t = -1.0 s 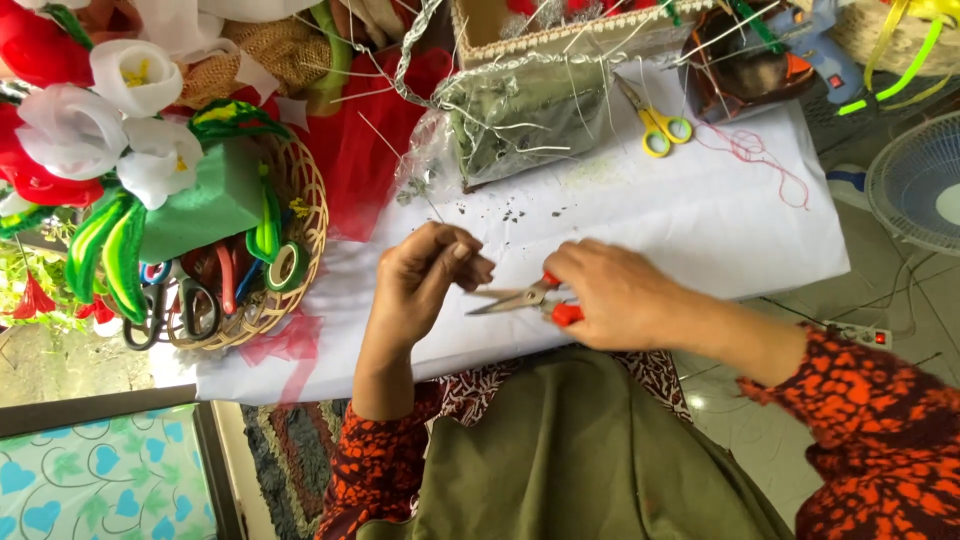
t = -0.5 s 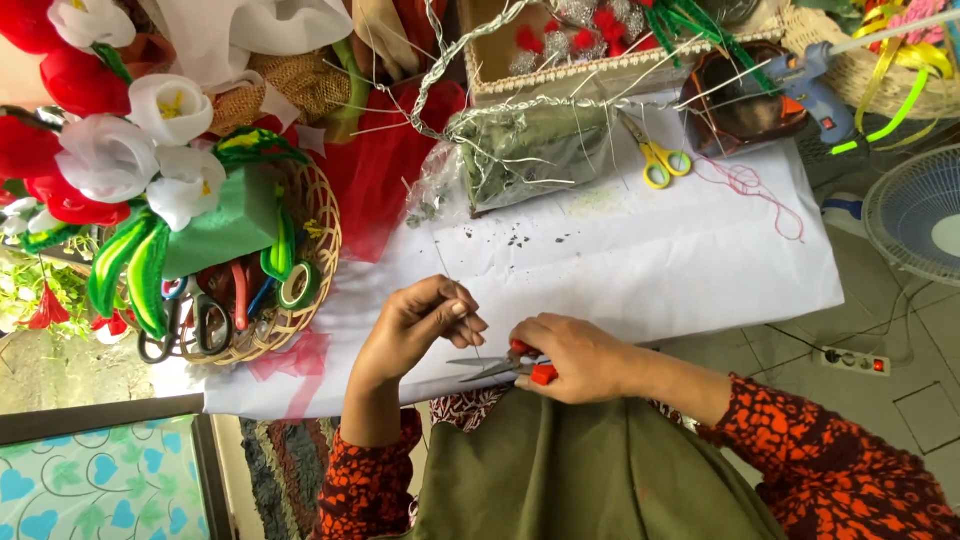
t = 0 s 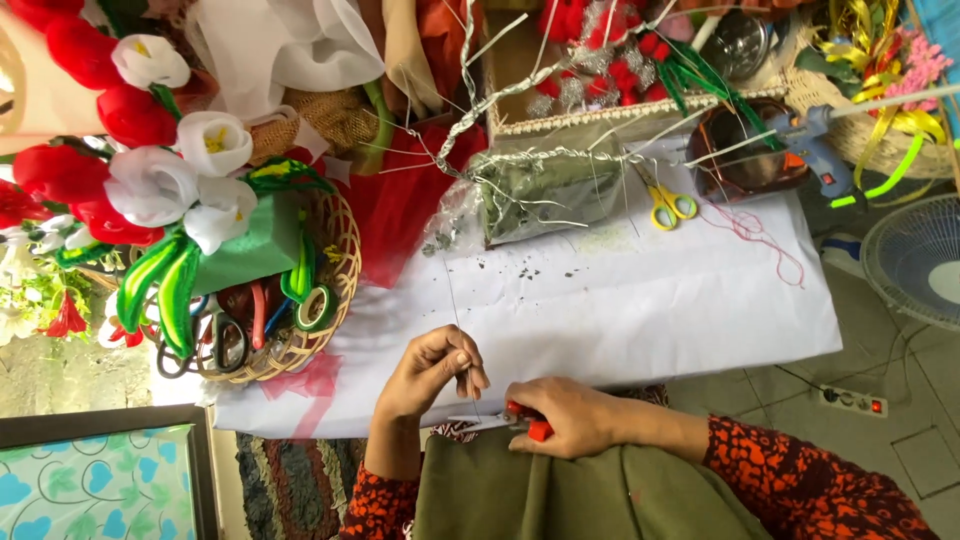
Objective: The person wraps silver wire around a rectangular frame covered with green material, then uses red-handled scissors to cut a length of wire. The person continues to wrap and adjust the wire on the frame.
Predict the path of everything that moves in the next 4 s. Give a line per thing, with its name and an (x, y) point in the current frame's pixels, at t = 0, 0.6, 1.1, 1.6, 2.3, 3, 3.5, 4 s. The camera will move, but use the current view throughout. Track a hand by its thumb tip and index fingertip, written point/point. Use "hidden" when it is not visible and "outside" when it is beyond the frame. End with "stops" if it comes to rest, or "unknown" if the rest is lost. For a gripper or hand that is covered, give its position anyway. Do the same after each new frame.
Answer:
red-handled scissors: (513, 420) (508, 419) (509, 418) (502, 421) (505, 425) (509, 398) (479, 370) (478, 373)
thin silver wire piece: (456, 326) (439, 329) (439, 325) (438, 327) (436, 328) (456, 311) (438, 306) (443, 311)
left hand: (467, 353)/(472, 364) (454, 358)/(459, 365) (457, 357)/(459, 361) (455, 357)/(460, 361) (454, 355)/(457, 363) (454, 325)/(428, 275) (454, 378)/(451, 368) (451, 384)/(458, 387)
right hand: (513, 450)/(520, 424) (510, 449)/(518, 420) (510, 450)/(521, 420) (506, 454)/(512, 417) (503, 456)/(515, 429) (497, 424)/(510, 405) (490, 390)/(497, 369) (470, 411)/(491, 368)

